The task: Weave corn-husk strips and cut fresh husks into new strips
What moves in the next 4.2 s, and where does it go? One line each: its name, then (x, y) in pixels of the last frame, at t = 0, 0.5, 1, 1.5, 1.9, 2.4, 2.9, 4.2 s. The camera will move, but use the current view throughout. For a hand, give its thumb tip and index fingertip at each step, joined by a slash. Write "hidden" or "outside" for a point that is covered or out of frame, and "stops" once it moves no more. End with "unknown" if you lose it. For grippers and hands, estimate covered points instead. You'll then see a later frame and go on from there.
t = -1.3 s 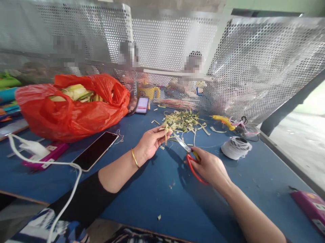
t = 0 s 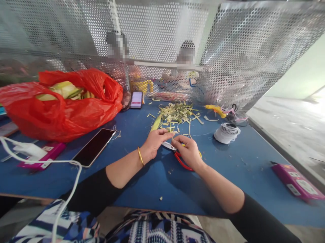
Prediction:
red and yellow scissors: (177, 153) (177, 153) (177, 151) (176, 151) (188, 136) (183, 143) (182, 140) (194, 131)
small woven corn-husk piece: (172, 136) (175, 135) (169, 130) (161, 125) (159, 122) (162, 123) (163, 124) (165, 125)
left hand: (176, 134)/(171, 137) (181, 141)/(178, 137) (171, 128)/(171, 130) (164, 120)/(161, 119) (162, 119)/(159, 119) (165, 121)/(162, 121) stops
right hand: (172, 141)/(173, 148) (179, 134)/(179, 137) (185, 156)/(182, 151) (187, 159)/(179, 151) (182, 146)/(179, 133) (175, 151)/(174, 139) (175, 147)/(176, 137) (184, 136)/(185, 130)

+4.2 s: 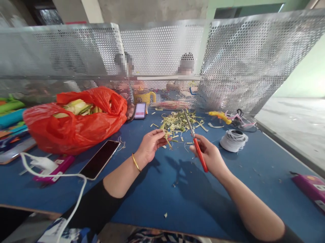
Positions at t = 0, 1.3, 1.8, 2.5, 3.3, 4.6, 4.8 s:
red and yellow scissors: (196, 140) (186, 150) (187, 150) (193, 149) (185, 161) stops
small woven corn-husk piece: (166, 136) (162, 132) (162, 132) (164, 133) (171, 142) (179, 149) (185, 147)
left hand: (168, 133)/(165, 132) (160, 136)/(161, 136) (161, 136)/(161, 137) (163, 133)/(162, 130) (172, 139)/(170, 138) (184, 151)/(180, 154) (164, 136)/(164, 139)
right hand: (186, 146)/(188, 139) (187, 153)/(184, 143) (188, 155)/(184, 147) (192, 153)/(194, 149) (175, 139)/(177, 141) (176, 145)/(181, 149) (185, 140)/(189, 143)

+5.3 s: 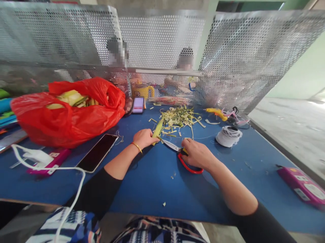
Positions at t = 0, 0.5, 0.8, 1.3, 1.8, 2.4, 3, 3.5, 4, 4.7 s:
red and yellow scissors: (181, 151) (178, 147) (167, 154) (178, 141) (184, 144) stops
narrow folded green corn husk: (158, 129) (154, 116) (149, 114) (162, 137) stops
thick bunch of corn husks: (71, 97) (71, 97) (71, 97) (71, 97) (83, 92) (103, 83) (165, 134) stops
left hand: (157, 139)/(153, 140) (150, 123)/(149, 125) (147, 119)/(147, 123) (140, 110)/(142, 111) unknown
right hand: (183, 154)/(182, 149) (185, 154)/(180, 145) (175, 159)/(168, 151) (184, 145)/(184, 140) (185, 146)/(184, 143) stops

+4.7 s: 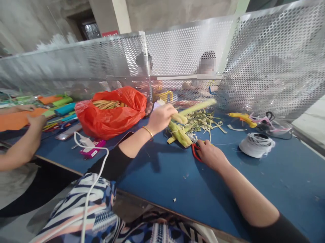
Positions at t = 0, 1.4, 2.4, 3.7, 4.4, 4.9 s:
rolled pale yellow corn husk: (179, 118) (153, 134) stops
broad green corn husk leaf: (197, 107) (187, 118) (184, 157) (183, 155) (182, 161) (183, 165)
left hand: (170, 113)/(175, 115) (180, 145)/(180, 140) (195, 142)/(190, 144) (192, 145)/(189, 143) (193, 147)/(186, 143) (190, 143)/(193, 143)
right hand: (198, 149)/(198, 147) (201, 131)/(199, 135) (187, 141)/(191, 142) (190, 138)/(196, 140) (189, 146)/(192, 146) (191, 146)/(192, 145)

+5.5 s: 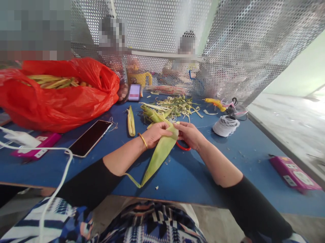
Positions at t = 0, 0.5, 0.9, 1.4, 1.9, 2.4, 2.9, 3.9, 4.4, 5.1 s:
red and yellow scissors: (181, 141) (181, 141) (181, 141) (181, 141) (181, 141) (181, 141) (179, 133) (184, 128) (184, 131) (184, 131)
thick bunch of corn husks: (154, 115) (151, 113) (141, 116) stops
broad green corn husk leaf: (160, 153) (166, 157) (166, 148) (163, 150) (162, 161) (162, 151) (157, 145) (152, 140) stops
left hand: (175, 135)/(168, 131) (170, 133)/(167, 133) (171, 121)/(169, 128) (178, 133)/(171, 133) (176, 130)/(177, 134) (180, 136)/(174, 135) (171, 128)/(168, 127) (164, 121)/(163, 123) (168, 124)/(165, 125) (167, 124)/(164, 124)
right hand: (169, 126)/(173, 129) (169, 128)/(174, 129) (174, 125)/(179, 126) (172, 124)/(176, 129) (172, 129)/(173, 130) (173, 124)/(177, 129) (184, 140)/(184, 134) (181, 138)/(181, 132) (179, 137)/(178, 138) (178, 139)/(180, 140)

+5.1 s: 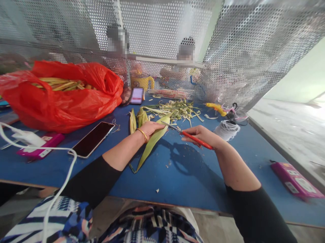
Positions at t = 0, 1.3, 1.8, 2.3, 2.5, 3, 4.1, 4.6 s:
broad green corn husk leaf: (152, 141) (166, 152) (159, 136) (164, 141) (167, 142) (183, 140) (168, 118) (173, 127)
thin corn-husk strip: hidden (176, 129) (215, 165) hidden hidden hidden hidden hidden
left hand: (168, 127)/(166, 127) (174, 129)/(171, 128) (155, 114)/(150, 115) (166, 118)/(161, 118) (172, 119)/(166, 119) (173, 119)/(167, 121) (151, 104)/(145, 110) (166, 134)/(165, 127)
right hand: (179, 142)/(181, 143) (172, 128)/(179, 131) (231, 154)/(228, 154) (195, 118)/(201, 112) (175, 129)/(176, 130) (174, 131)/(176, 133) (185, 128)/(190, 129) (193, 119)/(197, 122)

